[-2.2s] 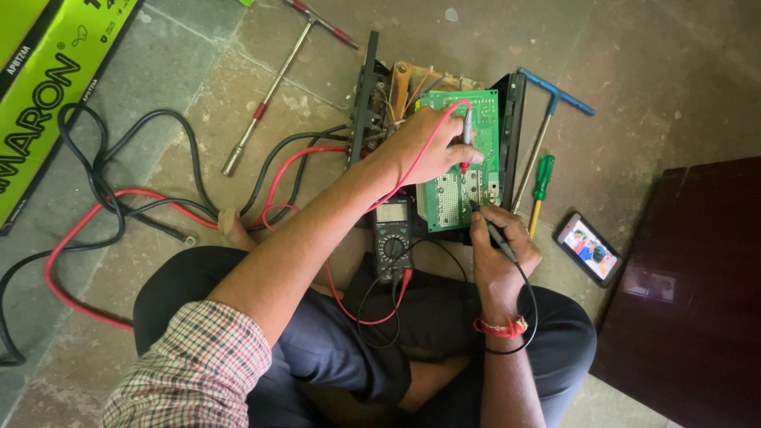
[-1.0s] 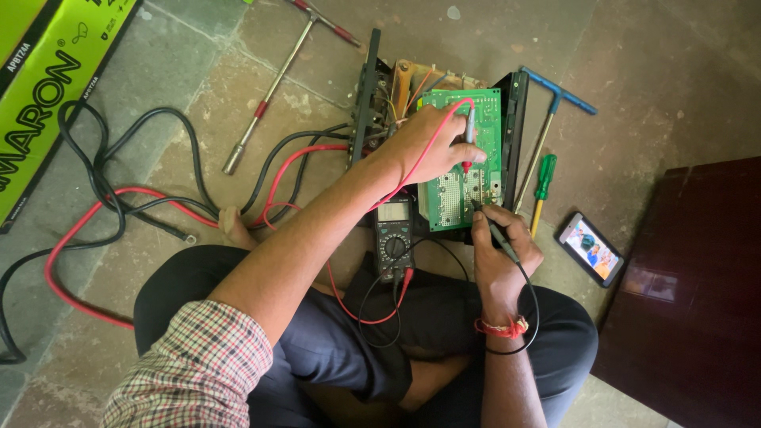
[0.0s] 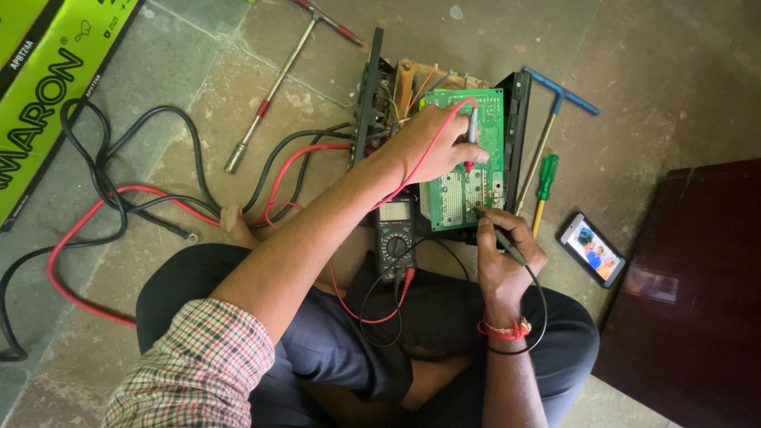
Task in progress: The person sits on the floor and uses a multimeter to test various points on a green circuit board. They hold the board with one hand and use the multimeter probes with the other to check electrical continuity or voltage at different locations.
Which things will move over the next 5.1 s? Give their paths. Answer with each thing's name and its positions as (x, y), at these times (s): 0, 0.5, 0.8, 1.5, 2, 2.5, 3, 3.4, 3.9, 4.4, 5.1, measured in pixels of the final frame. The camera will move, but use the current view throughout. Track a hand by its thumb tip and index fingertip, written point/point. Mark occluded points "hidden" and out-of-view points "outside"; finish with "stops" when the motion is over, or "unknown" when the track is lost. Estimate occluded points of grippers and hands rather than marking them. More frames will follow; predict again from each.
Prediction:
left hand: (484, 158)/(469, 147) (482, 159)/(469, 145) (483, 158)/(470, 144) (484, 165)/(466, 153) (484, 174)/(466, 159) stops

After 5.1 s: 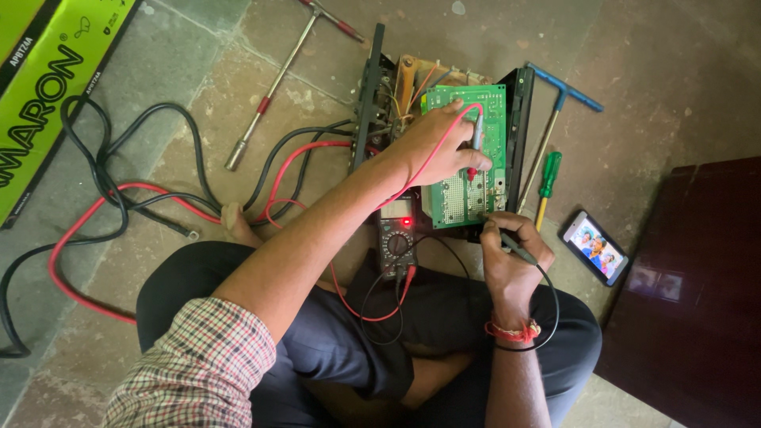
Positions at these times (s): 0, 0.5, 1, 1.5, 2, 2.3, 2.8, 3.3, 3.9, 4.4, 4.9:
red-tipped multimeter probe: (477, 146) (474, 147) (474, 147) (477, 151) (476, 156) (476, 157) (477, 156) (479, 156) (477, 156) (479, 160) (480, 162)
left hand: (487, 171)/(468, 151) (485, 171)/(467, 153) (485, 172)/(469, 155) (488, 176)/(472, 162) (488, 179)/(473, 168) (487, 179)/(474, 166) (488, 177)/(473, 168) (488, 179)/(469, 167) (488, 180)/(471, 168) (491, 183)/(461, 169) (491, 183)/(465, 166)

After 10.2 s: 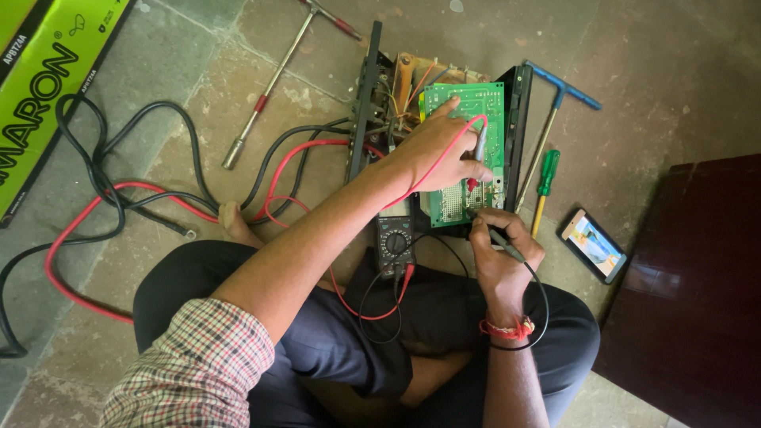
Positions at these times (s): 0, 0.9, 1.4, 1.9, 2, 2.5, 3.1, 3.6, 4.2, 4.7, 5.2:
red-tipped multimeter probe: (478, 157) (414, 145) (417, 157) (409, 156) stops
black multimeter probe: (499, 239) (501, 224) (511, 203) (523, 202) (518, 202) (509, 201) (509, 201) (480, 210) stops
left hand: (493, 178)/(466, 167) (430, 156)/(423, 150) (429, 163)/(427, 155) (423, 162)/(421, 158) stops
right hand: (480, 221)/(483, 214) (477, 206)/(481, 197) (485, 183)/(489, 174) (500, 183)/(499, 177) (496, 184)/(497, 178) (486, 185)/(489, 175) (486, 183)/(490, 173) (458, 196)/(459, 186) stops

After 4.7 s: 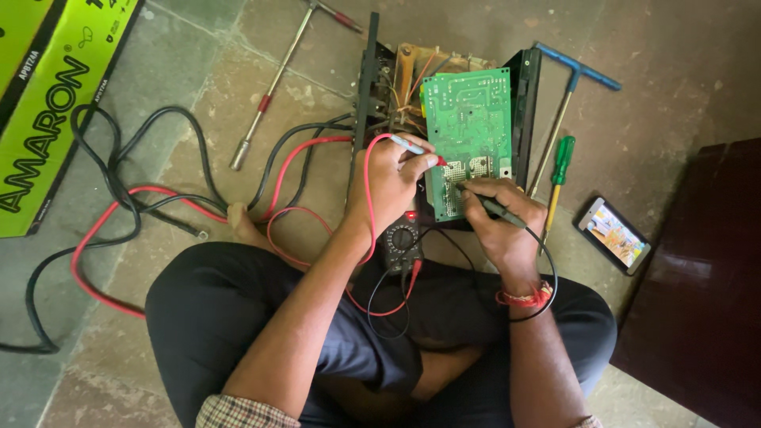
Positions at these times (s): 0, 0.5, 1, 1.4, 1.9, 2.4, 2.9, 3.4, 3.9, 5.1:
right hand: (470, 194)/(470, 182) (469, 193)/(469, 183) (469, 194)/(469, 184) (477, 185)/(483, 172) stops

